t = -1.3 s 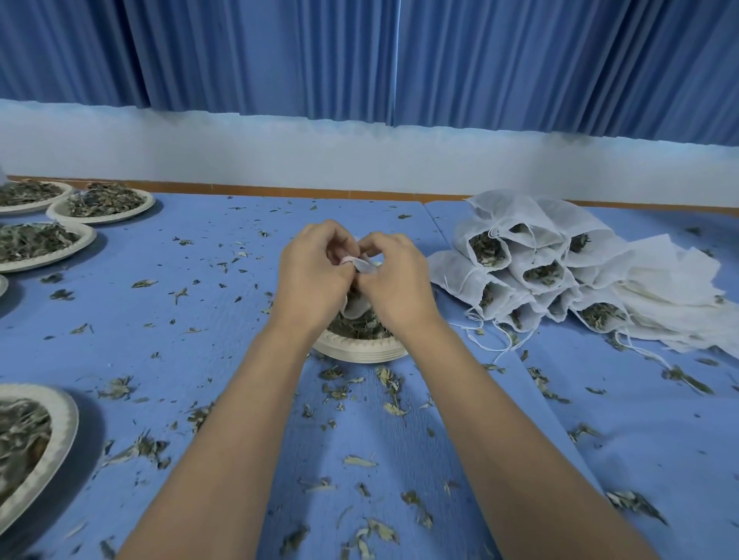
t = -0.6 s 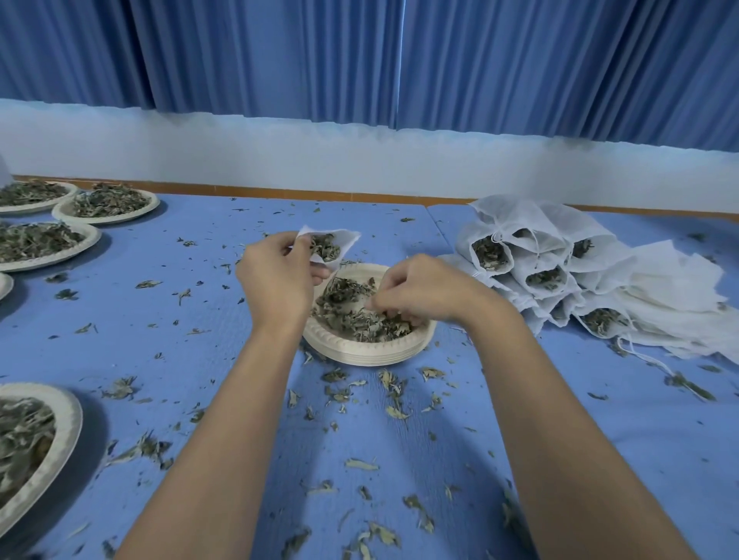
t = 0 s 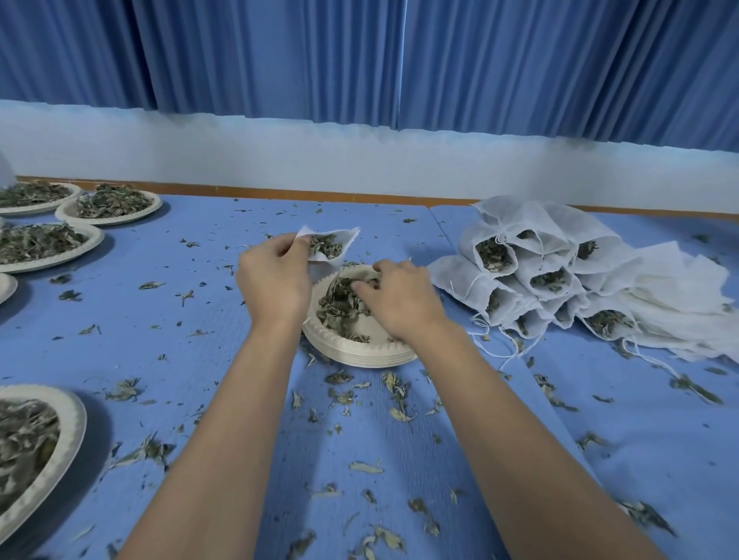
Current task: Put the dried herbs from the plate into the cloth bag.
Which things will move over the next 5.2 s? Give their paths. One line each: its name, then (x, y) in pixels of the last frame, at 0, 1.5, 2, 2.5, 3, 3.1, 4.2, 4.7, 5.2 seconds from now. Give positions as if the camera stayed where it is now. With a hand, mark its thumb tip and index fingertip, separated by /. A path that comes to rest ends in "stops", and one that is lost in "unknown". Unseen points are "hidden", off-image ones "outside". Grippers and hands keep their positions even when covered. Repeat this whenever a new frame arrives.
white cloth drawstring bag: (327, 249) (337, 254) (328, 252) (324, 267) (324, 272) (316, 271) (317, 276) (305, 267) (354, 263)
bunch of dried herbs: (346, 303) (353, 301) (375, 290) (401, 300) (396, 290) (389, 285) hidden hidden (361, 262)
left hand: (299, 232)/(313, 234) (309, 242)/(323, 239) (333, 244)/(332, 240) (394, 271)/(394, 278) (392, 286)/(380, 278) (379, 282)/(372, 278) (374, 279)/(368, 277) (379, 268)/(368, 252) (366, 261)/(354, 250)
right hand: (358, 280)/(375, 266) (375, 312)/(365, 315) (363, 276)/(368, 266) (395, 274)/(393, 268) (393, 282)/(386, 289) (384, 271)/(381, 284) (380, 273)/(365, 274) (364, 263)/(363, 269) (400, 259)/(391, 253)

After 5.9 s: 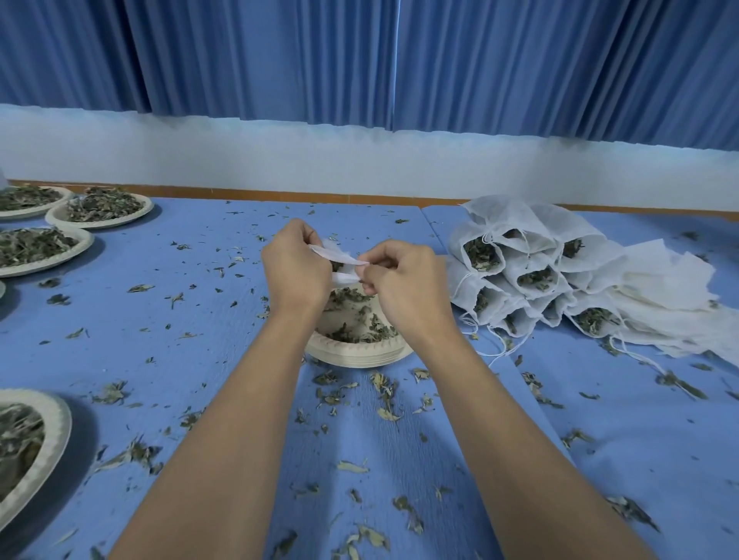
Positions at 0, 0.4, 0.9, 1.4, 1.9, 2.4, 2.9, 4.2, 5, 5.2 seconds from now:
white cloth drawstring bag: (339, 262) (354, 268) (362, 257) (372, 250) (332, 243) (330, 239) (330, 242) (326, 260) (308, 263) (347, 254)
bunch of dried herbs: (339, 267) (350, 271) (363, 276) (371, 268) (334, 240) (330, 233) (333, 238) hidden (368, 261) (364, 262)
left hand: (294, 263)/(316, 249) (345, 259)/(340, 260) (336, 264)/(345, 259) (346, 255)/(354, 231) (303, 234)/(318, 249) (302, 228)/(323, 238) (302, 238)/(324, 236) (374, 266)/(382, 265) (369, 265)/(357, 267) (356, 264)/(348, 265)
right hand: (359, 264)/(352, 266) (357, 260)/(355, 228) (391, 276)/(381, 240) (400, 265)/(398, 226) (366, 283)/(368, 331) (345, 299)/(349, 274) (344, 313)/(327, 318) (390, 279)/(374, 287) (377, 273)/(362, 275) (376, 265)/(362, 274)

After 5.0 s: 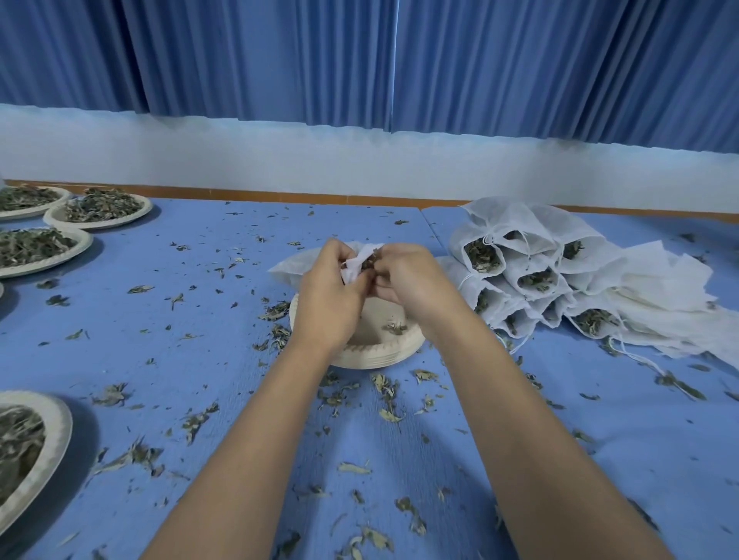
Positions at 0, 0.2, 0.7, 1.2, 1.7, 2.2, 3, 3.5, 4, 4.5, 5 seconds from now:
white cloth drawstring bag: (309, 264) (348, 255) (361, 255) (337, 252) (336, 247) (336, 247) (353, 249) (352, 245) (371, 257) (377, 271) (374, 268)
bunch of dried herbs: (369, 262) (366, 263) (352, 256) (337, 249) (335, 244) (335, 245) hidden hidden (370, 254) (386, 265) (374, 261)
left hand: (371, 266)/(359, 268) (357, 265)/(350, 266) (358, 271)/(348, 271) (328, 252)/(313, 264) (326, 248)/(311, 258) (329, 252)/(313, 258) (365, 266)/(364, 269) (353, 259)/(353, 262) (348, 263)/(346, 268) (362, 273)/(357, 278) (338, 256)/(366, 238)
right hand: (378, 274)/(364, 276) (378, 267)/(364, 275) (356, 259)/(357, 240) (376, 302)/(370, 290) (346, 304)/(339, 294) (347, 325)/(334, 326) (378, 267)/(358, 275) (365, 255)/(356, 247) (355, 268)/(360, 243) (371, 277)/(385, 263) (405, 250)/(381, 256)

